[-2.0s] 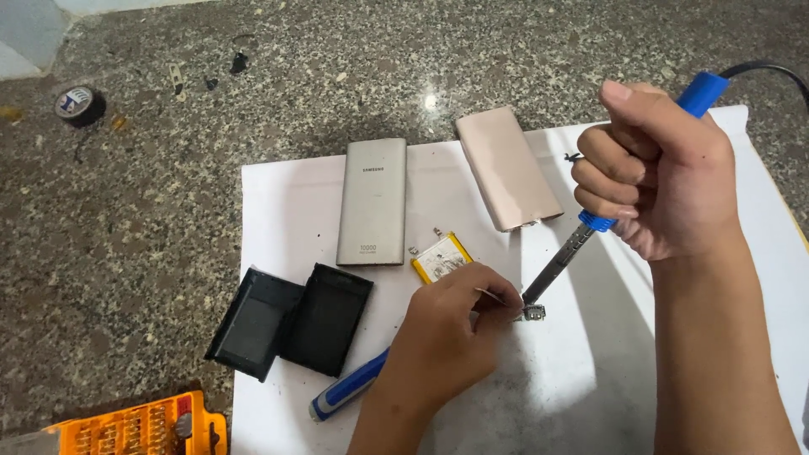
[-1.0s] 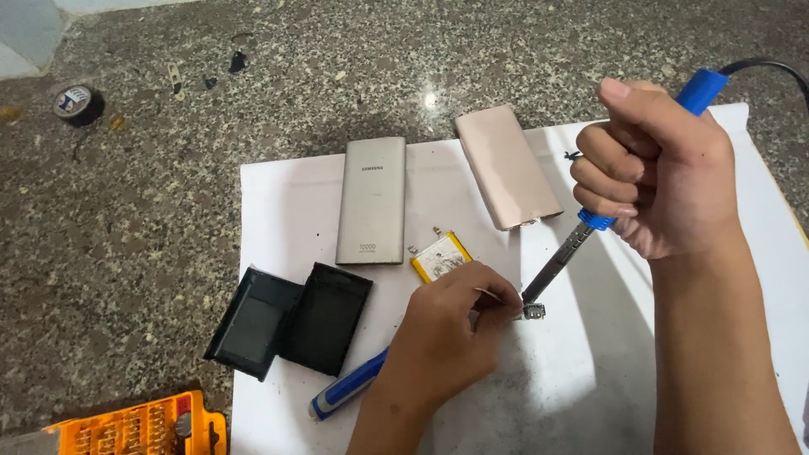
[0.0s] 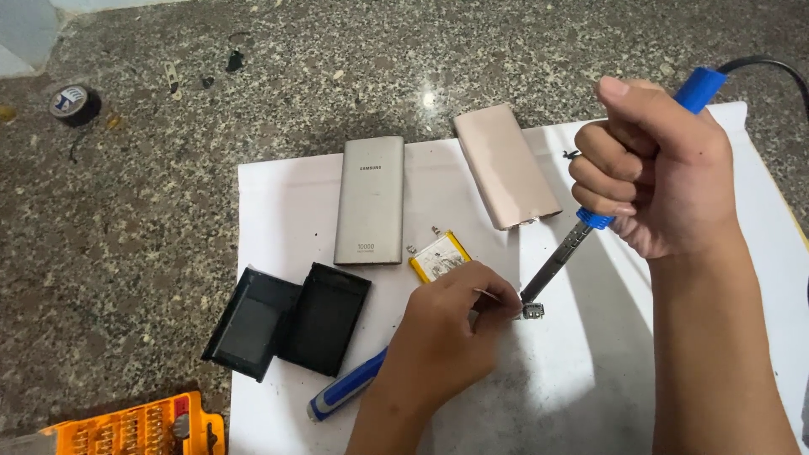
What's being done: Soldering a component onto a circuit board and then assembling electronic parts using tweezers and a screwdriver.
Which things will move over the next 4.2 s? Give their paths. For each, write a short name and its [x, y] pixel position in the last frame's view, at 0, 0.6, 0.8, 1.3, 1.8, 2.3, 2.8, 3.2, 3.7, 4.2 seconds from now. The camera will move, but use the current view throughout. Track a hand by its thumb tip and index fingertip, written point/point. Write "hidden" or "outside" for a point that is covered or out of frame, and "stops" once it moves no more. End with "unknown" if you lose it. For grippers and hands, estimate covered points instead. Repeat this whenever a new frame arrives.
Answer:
blue soldering iron: [613, 196] [613, 197] [613, 196] [614, 196] [614, 198] [614, 200] [618, 201] [621, 205] [622, 207] [631, 210]
right hand: [606, 86]/[658, 147] [606, 87]/[661, 145] [606, 87]/[661, 145] [605, 88]/[661, 143] [605, 94]/[665, 143] [608, 98]/[660, 150] [612, 107]/[663, 163] [620, 118]/[671, 172] [619, 127]/[673, 173] [661, 156]/[684, 168]

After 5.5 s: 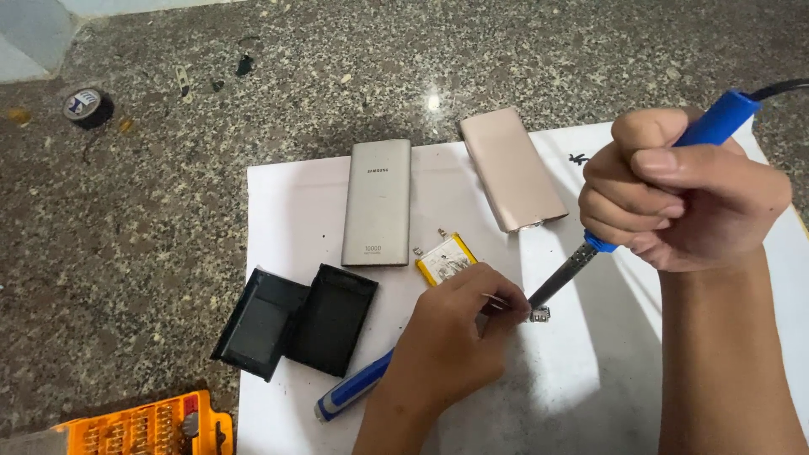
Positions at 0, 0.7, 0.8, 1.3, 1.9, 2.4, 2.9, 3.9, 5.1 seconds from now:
blue soldering iron: [632, 210] [621, 205] [617, 205] [610, 201] [605, 198] [603, 200] [601, 198] [632, 196] [618, 202]
right hand: [645, 163]/[682, 178] [614, 155]/[656, 175] [606, 151]/[650, 172] [586, 141]/[642, 172] [567, 144]/[632, 165] [562, 150]/[628, 173] [566, 156]/[628, 171] [617, 128]/[656, 156] [585, 143]/[642, 169]

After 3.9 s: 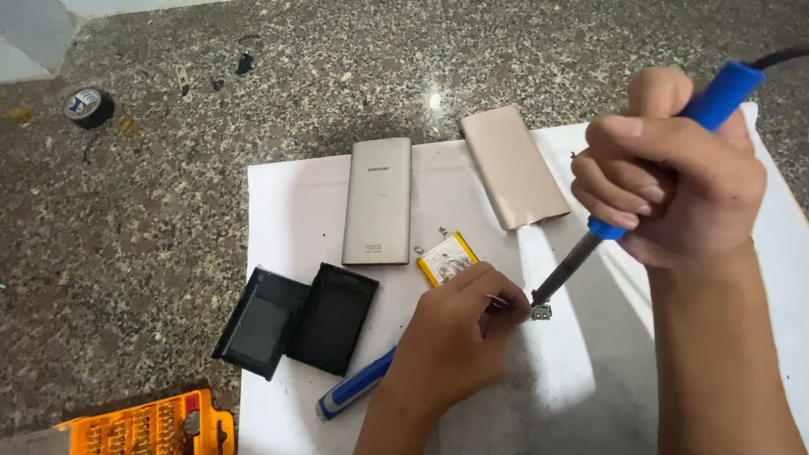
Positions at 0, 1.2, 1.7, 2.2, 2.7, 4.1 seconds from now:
blue soldering iron: [635, 195] [620, 200] [617, 203] [608, 204] stops
right hand: [619, 126]/[659, 154] [587, 141]/[645, 167] [582, 151]/[640, 176] [562, 159]/[629, 183] [561, 144]/[632, 188] [564, 142]/[630, 180]

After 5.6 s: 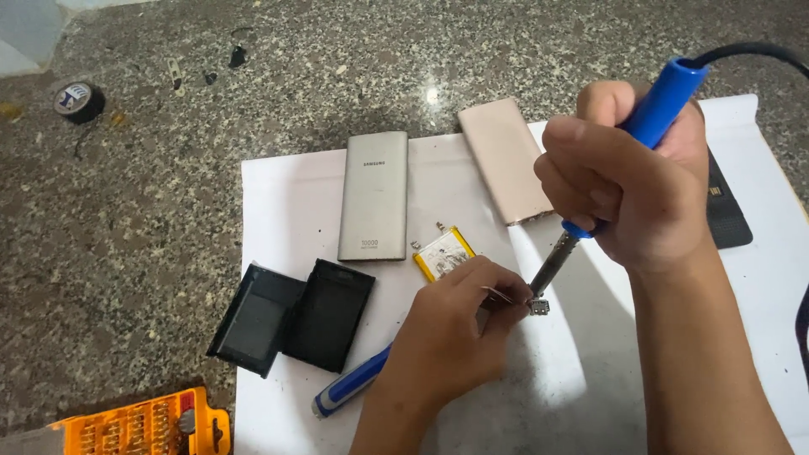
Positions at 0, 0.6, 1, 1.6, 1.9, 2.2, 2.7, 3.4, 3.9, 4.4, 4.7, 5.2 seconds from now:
blue soldering iron: [604, 191] [605, 191] [607, 191] [605, 191] [605, 191] [606, 190] [606, 191] [606, 190] [606, 189] [607, 190] [656, 180] [661, 179]
left hand: [517, 306]/[519, 300] [516, 308]/[522, 301] [513, 306]/[525, 303] [507, 308]/[524, 304] [508, 307]/[521, 306] [505, 310]/[521, 312] [506, 307]/[519, 304] [504, 284]/[510, 275] [474, 274]/[499, 274] [500, 286]/[514, 291] [547, 302]/[531, 268] [554, 300]/[531, 275]
right hand: [554, 126]/[622, 170] [561, 125]/[625, 167] [562, 131]/[627, 168] [554, 127]/[623, 168] [555, 128]/[625, 169] [557, 124]/[623, 166] [561, 128]/[622, 162] [561, 122]/[625, 161] [564, 121]/[624, 161] [563, 120]/[625, 157] [648, 74]/[690, 155] outside/[733, 103]

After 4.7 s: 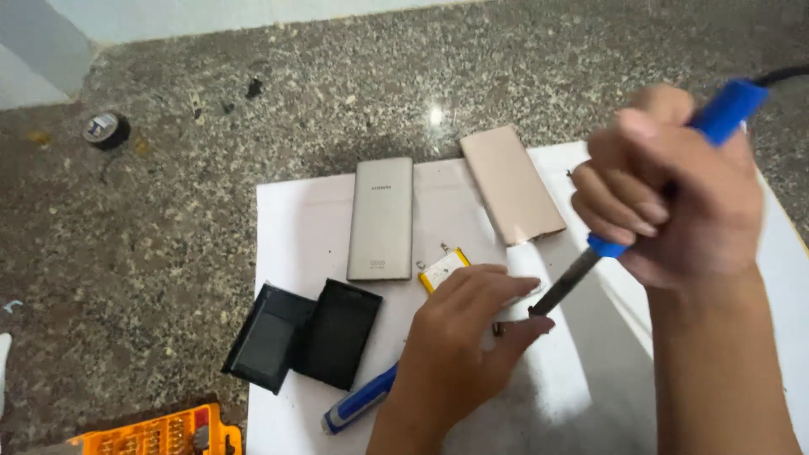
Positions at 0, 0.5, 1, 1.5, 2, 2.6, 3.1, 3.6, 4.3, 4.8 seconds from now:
blue soldering iron: [636, 212] [644, 209] [661, 193] [557, 207] [464, 259] [570, 360] outside [804, 367] stops
small circuit board: [506, 329] [506, 329] [506, 329] [506, 329] [506, 329] [506, 329] [506, 329] [506, 329] [548, 294] [556, 237]
left hand: [547, 320]/[531, 287] [553, 318]/[532, 294] [523, 298]/[511, 300] [518, 301]/[511, 285] [444, 262]/[456, 241] [566, 339]/[573, 340] [596, 366]/[601, 338] [419, 269]/[460, 283] [429, 261]/[421, 241] [448, 260]/[439, 246]
right hand: [625, 120]/[666, 189] [707, 46]/[703, 144] [754, 40]/[744, 125] [639, 116]/[638, 160] [529, 213]/[493, 215] [610, 437]/[629, 363] outside [795, 374]/outside [562, 307]/[556, 296] [563, 261]/[544, 233]

